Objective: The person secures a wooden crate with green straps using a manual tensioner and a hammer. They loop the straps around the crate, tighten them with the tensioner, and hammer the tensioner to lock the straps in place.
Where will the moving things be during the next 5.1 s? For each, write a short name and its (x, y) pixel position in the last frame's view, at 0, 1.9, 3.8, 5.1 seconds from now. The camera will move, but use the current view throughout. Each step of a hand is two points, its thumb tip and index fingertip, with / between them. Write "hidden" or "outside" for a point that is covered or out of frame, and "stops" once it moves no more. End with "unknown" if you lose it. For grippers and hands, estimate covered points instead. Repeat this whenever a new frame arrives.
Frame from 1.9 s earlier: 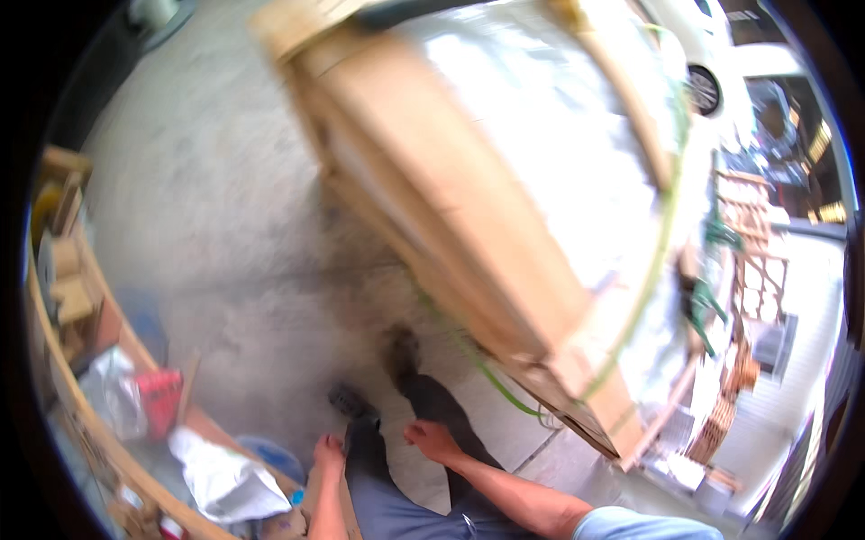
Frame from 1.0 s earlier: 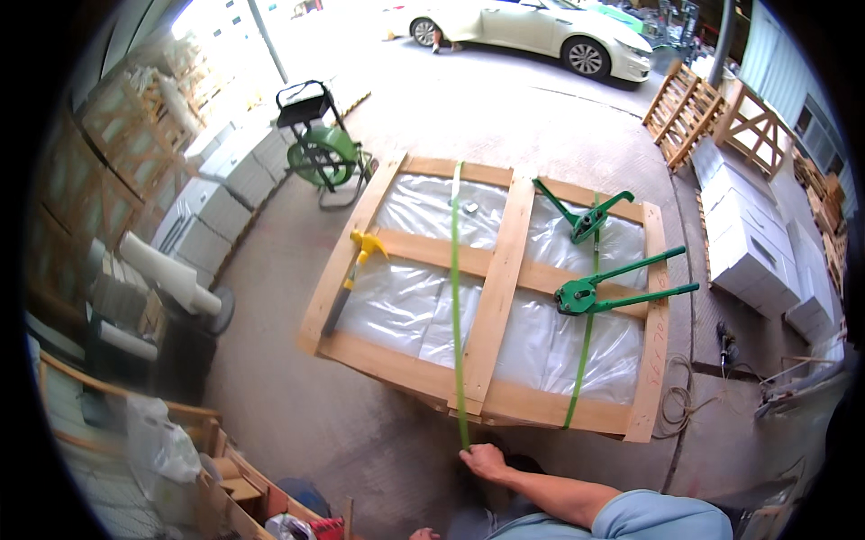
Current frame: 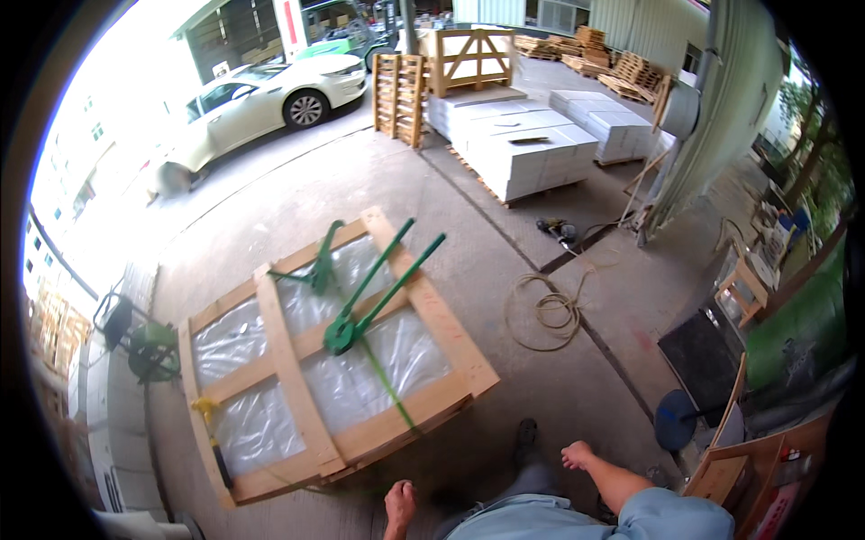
long loose green plastic strap: (223, 445) (223, 445) (309, 321) (203, 329)
left hand: (408, 484)/(412, 484) (400, 215)/(400, 217) (304, 253)/(288, 258) (246, 263)/(242, 273)
right hand: (562, 452)/(563, 458) (517, 221)/(520, 225) (351, 278)/(351, 279) (213, 246)/(221, 249)

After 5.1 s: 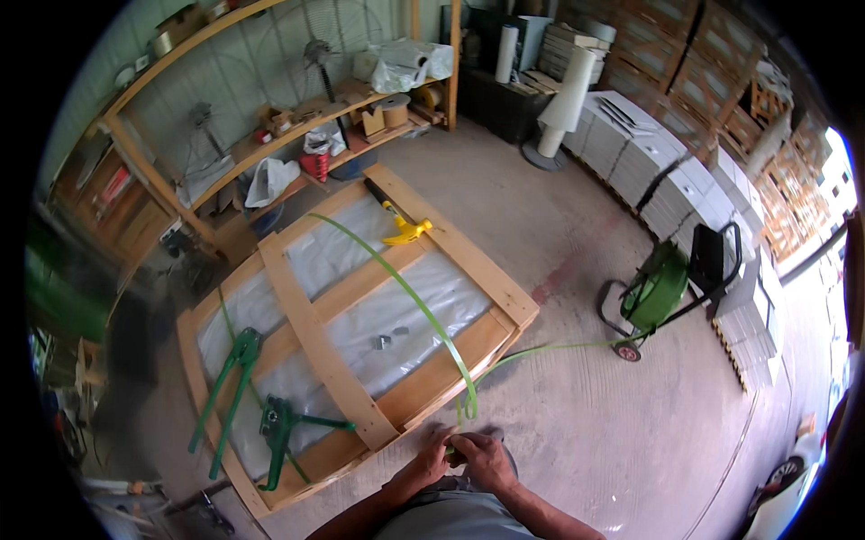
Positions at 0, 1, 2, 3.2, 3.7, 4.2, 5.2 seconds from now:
long loose green plastic strap: (423, 305) (427, 275) (415, 250) (429, 255) (433, 251) (418, 254) (455, 283)
green manual strap tensioner: (281, 425) (281, 425) (286, 427) (326, 375) (340, 360) (449, 345) (479, 373)
left hand: (453, 453)/(450, 433) (451, 414)/(458, 413) (452, 423)/(463, 425) (452, 416)/(462, 424) (447, 419)/(459, 425) (433, 404)/(434, 404) (443, 401)/(447, 407)
right hand: (462, 442)/(452, 444) (511, 347)/(513, 348) (336, 427)/(341, 424) (334, 390)/(350, 383) (342, 379)/(353, 382) (463, 367)/(467, 372) (491, 390)/(496, 393)

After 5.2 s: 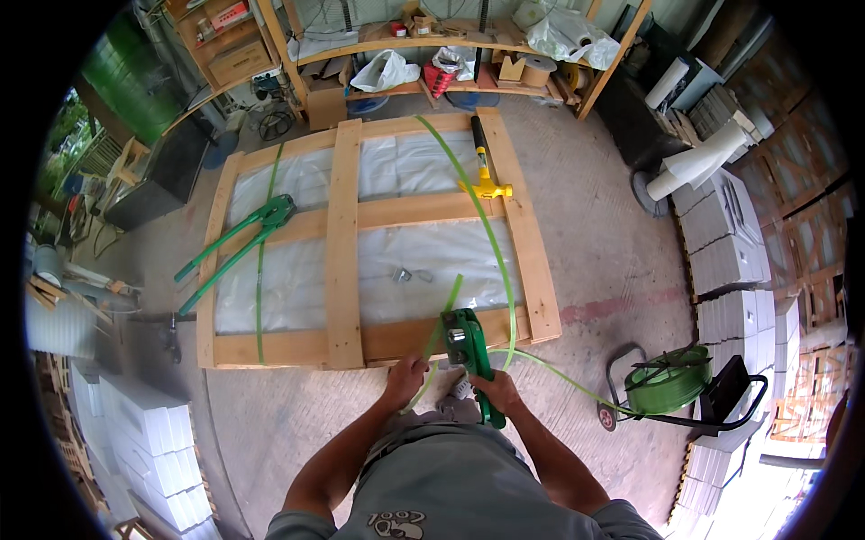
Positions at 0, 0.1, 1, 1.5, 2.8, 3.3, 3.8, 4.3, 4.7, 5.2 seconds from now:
long loose green plastic strap: (501, 263) (502, 262) (501, 254) (499, 250) (502, 247) (470, 241) (434, 220) (420, 247) (417, 278) (414, 282)
green manual strap tensioner: (472, 358) (470, 357) (465, 359) (467, 360) (451, 349) stops
left hand: (423, 362)/(423, 369) (430, 366)/(430, 373) (441, 369)/(444, 374) (446, 370)/(451, 382) (437, 358)/(445, 367) (411, 313)/(420, 320) (435, 239)/(441, 249) (422, 286)/(427, 294) (419, 307)/(424, 317) (417, 306)/(421, 315)
right hand: (472, 380)/(475, 384) (470, 380)/(474, 384) (461, 379)/(468, 384) (463, 378)/(468, 385) (506, 315)/(525, 305) (495, 341)/(495, 352) (485, 405)/(480, 409) (491, 437)/(491, 434) (478, 435)/(477, 435) (456, 353)/(473, 351)

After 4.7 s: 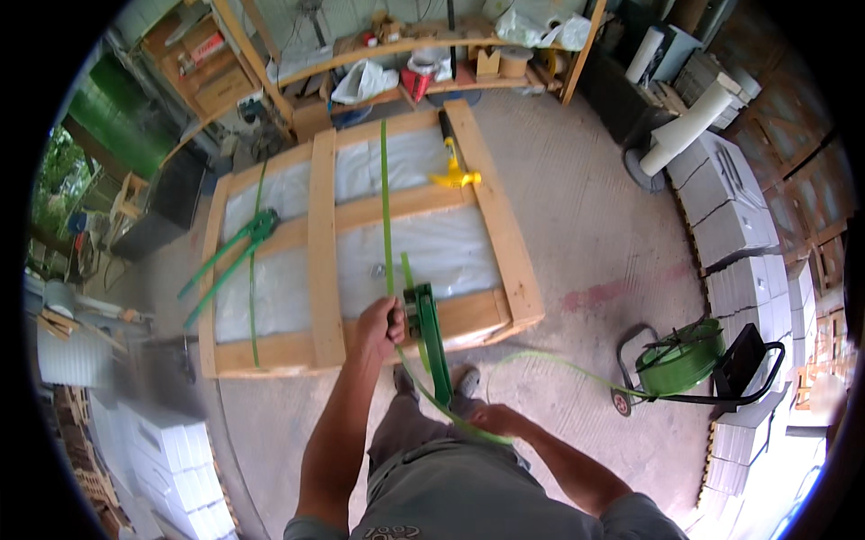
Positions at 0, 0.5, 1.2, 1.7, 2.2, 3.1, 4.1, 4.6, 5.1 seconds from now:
long loose green plastic strap: (389, 270) (383, 272) (381, 285) (387, 281) (392, 255) (386, 260) stops
left hand: (391, 297)/(396, 306) (388, 295)/(393, 304) (396, 327)/(399, 337) (403, 333)/(408, 342) (411, 336)/(419, 343) (411, 337)/(413, 331) (407, 341)/(402, 328) stops
right hand: (468, 425)/(469, 425) (434, 340)/(454, 339) (437, 335)/(454, 339) (429, 337)/(450, 340) (423, 331)/(441, 332) (449, 309)/(452, 308) (437, 311)/(449, 309) (446, 311)/(452, 309) (437, 309)/(454, 306)

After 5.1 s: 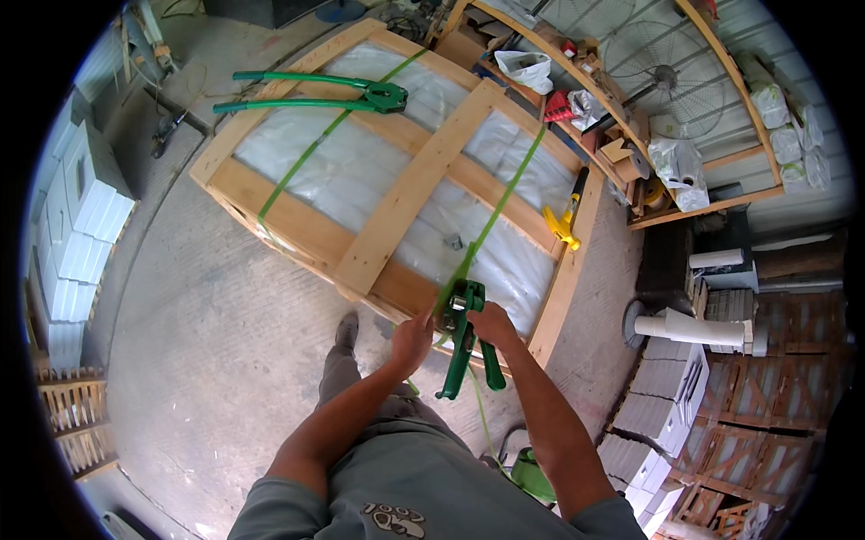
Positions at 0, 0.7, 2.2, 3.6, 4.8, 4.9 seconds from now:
long loose green plastic strap: (476, 247) (483, 247) (485, 249) (476, 203) stops
left hand: (433, 321)/(436, 302) (442, 316)/(446, 306) (452, 351)/(444, 320) (432, 333)/(420, 332) (429, 313)/(422, 311) (424, 309)/(417, 307)
right hand: (470, 314)/(482, 322) (472, 314)/(483, 322) (448, 383)/(451, 370) (517, 237)/(509, 233) (424, 496)/(419, 495) (417, 501)/(412, 499)

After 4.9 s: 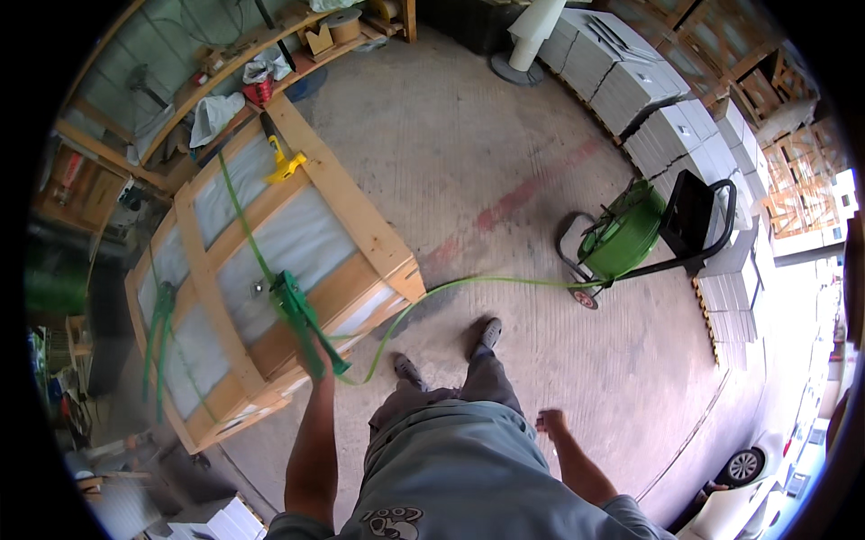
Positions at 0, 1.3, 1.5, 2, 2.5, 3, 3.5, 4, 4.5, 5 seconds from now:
yellow claw hammer with black grip: (277, 148) (277, 148) (267, 151) (267, 179) (275, 185) (269, 147) (249, 96) (258, 150) (268, 193) (253, 199)
left hand: (307, 334)/(309, 335) (304, 159)/(301, 169) (277, 160)/(270, 165) (276, 192)/(275, 198) (281, 193)/(280, 202) (271, 153)/(268, 157) (237, 108)/(227, 111) (213, 161)/(203, 173) stops
right hand: (538, 406)/(534, 409) (548, 207)/(547, 212) (545, 180)/(546, 185) (517, 133)/(518, 135) (416, 45)/(418, 49) (288, 63)/(292, 68) (263, 70)/(272, 70) (266, 140)/(269, 134) (273, 182)/(277, 177) (261, 184)/(263, 180)

